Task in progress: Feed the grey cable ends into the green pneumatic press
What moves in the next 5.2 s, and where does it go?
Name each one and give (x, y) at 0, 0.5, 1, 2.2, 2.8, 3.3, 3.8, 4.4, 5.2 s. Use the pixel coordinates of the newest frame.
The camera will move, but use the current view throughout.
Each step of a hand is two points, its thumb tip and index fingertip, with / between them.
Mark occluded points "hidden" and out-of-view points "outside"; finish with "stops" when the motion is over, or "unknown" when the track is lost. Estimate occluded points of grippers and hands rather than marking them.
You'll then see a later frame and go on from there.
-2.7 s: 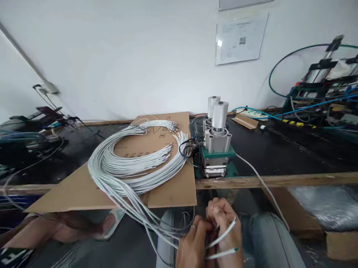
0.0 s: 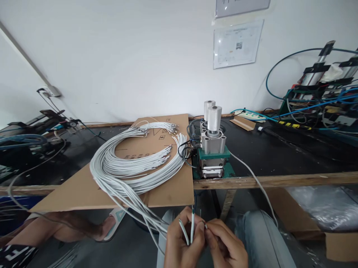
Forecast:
grey cable: (205, 227) (200, 224) (203, 226) (205, 229) (203, 224) (202, 219) (201, 222) (219, 199) (215, 188)
grey cable: (185, 234) (179, 228) (178, 226) (193, 224) (183, 227) (184, 225) (185, 225) (218, 209) (216, 195)
grey cable: (192, 225) (184, 224) (183, 225) (203, 214) (190, 212) (193, 212) (194, 214) (212, 231) (213, 214)
left hand: (201, 219)/(200, 233) (197, 217)/(196, 229) (202, 219)/(202, 229) (203, 229)/(200, 231) (200, 218)/(201, 228) (203, 215)/(203, 220) (203, 223)/(197, 227) (205, 220)/(211, 210) (206, 205)/(212, 197)
right hand: (206, 229)/(198, 230) (200, 226)/(194, 227) (203, 229)/(196, 233) (212, 234)/(200, 233) (203, 228)/(197, 225) (204, 225)/(197, 224) (205, 228)/(195, 225) (221, 187)/(215, 189) (222, 191)/(211, 182)

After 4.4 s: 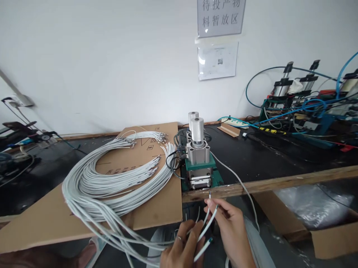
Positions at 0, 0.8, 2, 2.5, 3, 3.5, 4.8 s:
bunch of grey cables: (128, 240) (129, 234) (132, 233) (131, 235) (126, 237) hidden (124, 239)
grey cable: (208, 212) (203, 200) (203, 197) (201, 196) (211, 213) (209, 235) hidden
grey cable: (208, 224) (204, 208) (205, 198) (203, 196) (209, 229) hidden (206, 233)
grey cable: (202, 250) (203, 231) (205, 219) (201, 216) (202, 261) hidden (188, 243)
left hand: (194, 238)/(201, 225) (195, 220)/(201, 210) (195, 213)/(201, 201) (194, 211)/(201, 202) (196, 243)/(205, 234) unknown
right hand: (208, 199)/(203, 202) (211, 203)/(200, 194) (211, 195)/(198, 187) (208, 194)/(198, 187) (223, 235)/(207, 222) (219, 236)/(206, 230) (207, 226)/(200, 241)

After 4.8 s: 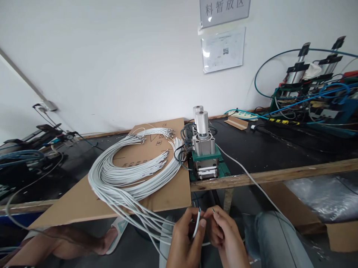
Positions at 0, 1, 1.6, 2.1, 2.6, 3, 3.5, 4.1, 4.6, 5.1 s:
grey cable: (214, 216) (215, 222) (212, 221) (211, 235) (205, 231) (201, 231) (201, 232) (200, 236) (202, 240) (203, 231)
grey cable: (197, 223) (197, 229) (198, 228) (208, 233) (193, 233) (185, 228) (182, 224) (182, 222) (190, 217) (191, 212)
left hand: (205, 218)/(207, 223) (206, 222)/(208, 226) (206, 219)/(208, 221) (202, 228)/(210, 237) (205, 225)/(202, 239) (200, 225)/(200, 235) (204, 222)/(200, 231) (204, 231)/(199, 234) (197, 240)/(199, 239) (200, 218)/(199, 230)
right hand: (214, 210)/(208, 223) (213, 216)/(204, 224) (212, 217)/(208, 233) (209, 234)/(199, 237) (208, 234)/(196, 237) (201, 232)/(191, 246) (199, 231)/(194, 250) (199, 236)/(199, 261) (203, 242)/(203, 261) (202, 229)/(201, 250)

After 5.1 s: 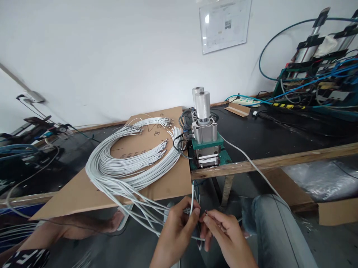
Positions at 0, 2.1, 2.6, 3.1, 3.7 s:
bunch of grey cables: (143, 208) (147, 206) (146, 203) (143, 198) (145, 199)
grey cable: (205, 217) (215, 187) (212, 177) (211, 170) (211, 171)
grey cable: (192, 199) (217, 195) (214, 190) (213, 182) (215, 180)
left hand: (201, 206)/(200, 216) (212, 203)/(212, 192) (209, 192)/(212, 194) (208, 186)/(212, 176) (207, 187)/(212, 173)
right hand: (203, 215)/(203, 234) (212, 171)/(205, 179) (222, 181)/(208, 174) (220, 174)/(208, 168) (220, 171)/(208, 165)

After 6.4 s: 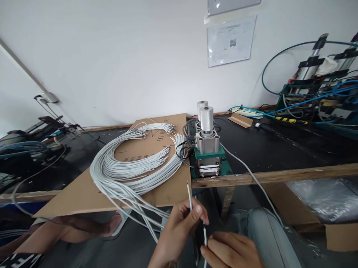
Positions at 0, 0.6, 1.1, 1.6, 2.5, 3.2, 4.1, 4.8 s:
grey cable: (190, 197) (192, 207) (207, 208) (208, 208) (205, 208) (209, 210) (207, 210) (205, 212)
left hand: (203, 205)/(206, 223) (202, 212)/(204, 225) (207, 219)/(210, 227) (205, 219)/(211, 226) (202, 218)/(208, 227) (206, 219)/(210, 225) (203, 221)/(209, 226) (201, 224)/(207, 225)

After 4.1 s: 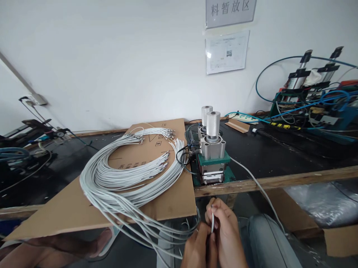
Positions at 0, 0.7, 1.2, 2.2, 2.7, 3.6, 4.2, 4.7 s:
bunch of grey cables: (143, 226) (142, 225) (142, 226) (142, 227) (142, 227) (142, 223) (142, 220) (146, 216)
grey cable: (213, 221) (211, 223) (208, 215) (212, 221) (212, 221) (219, 207) (213, 195) (219, 192)
left hand: (208, 234)/(215, 240) (207, 238)/(213, 239) (207, 237)/(217, 228) (206, 234)/(217, 233) (206, 234)/(216, 237) (212, 227)/(214, 211) (207, 212)/(212, 200) (213, 206)/(218, 194)
right hand: (210, 207)/(216, 220) (210, 210)/(214, 223) (203, 208)/(206, 215) (209, 207)/(213, 219) (207, 207)/(212, 219) (218, 189)/(220, 202) (223, 198)/(212, 189) (228, 191)/(218, 185)

